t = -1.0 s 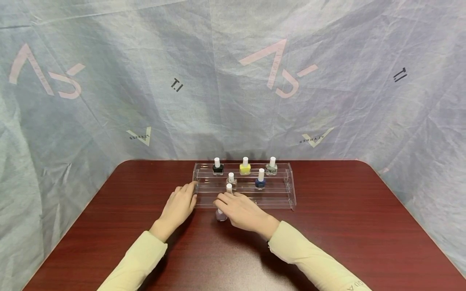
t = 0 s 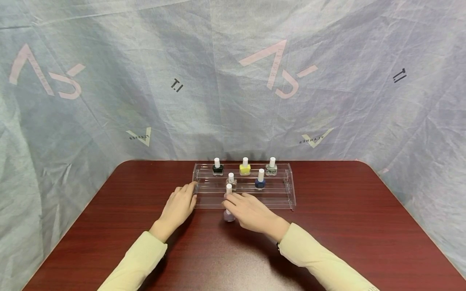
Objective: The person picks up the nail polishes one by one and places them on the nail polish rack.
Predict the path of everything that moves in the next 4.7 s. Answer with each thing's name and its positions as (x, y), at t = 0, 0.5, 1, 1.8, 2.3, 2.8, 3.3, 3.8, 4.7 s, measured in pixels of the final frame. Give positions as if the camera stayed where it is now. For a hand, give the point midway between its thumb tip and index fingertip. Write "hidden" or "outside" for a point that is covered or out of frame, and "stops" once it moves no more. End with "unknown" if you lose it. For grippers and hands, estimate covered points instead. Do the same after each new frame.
light purple nail polish bottle: (229, 213) (237, 214) (246, 213) (256, 206) (258, 201) (259, 195) stops
right hand: (231, 208) (241, 207) (250, 207) (261, 200) (264, 195) (265, 190) stops

